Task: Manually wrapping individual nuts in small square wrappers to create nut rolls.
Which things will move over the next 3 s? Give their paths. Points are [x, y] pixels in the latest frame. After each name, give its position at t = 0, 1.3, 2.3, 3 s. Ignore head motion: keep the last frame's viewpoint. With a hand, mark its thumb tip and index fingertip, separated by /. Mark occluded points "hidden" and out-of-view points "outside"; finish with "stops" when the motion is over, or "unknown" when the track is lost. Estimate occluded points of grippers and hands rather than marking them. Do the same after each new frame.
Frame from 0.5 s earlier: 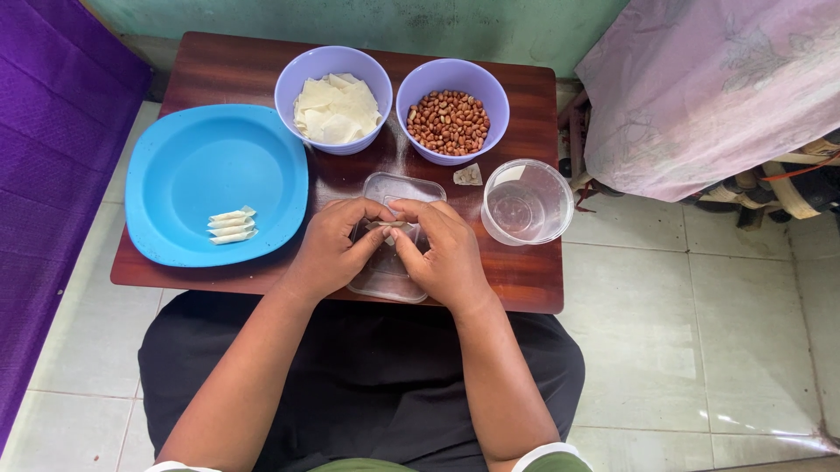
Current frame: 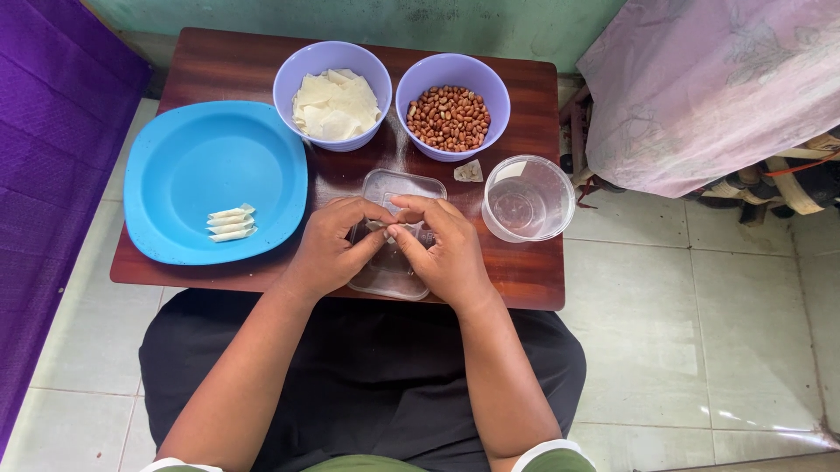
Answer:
right hand: [391, 226]/[392, 201] [399, 215]/[399, 205] [406, 217]/[401, 193] [404, 226]/[400, 198]

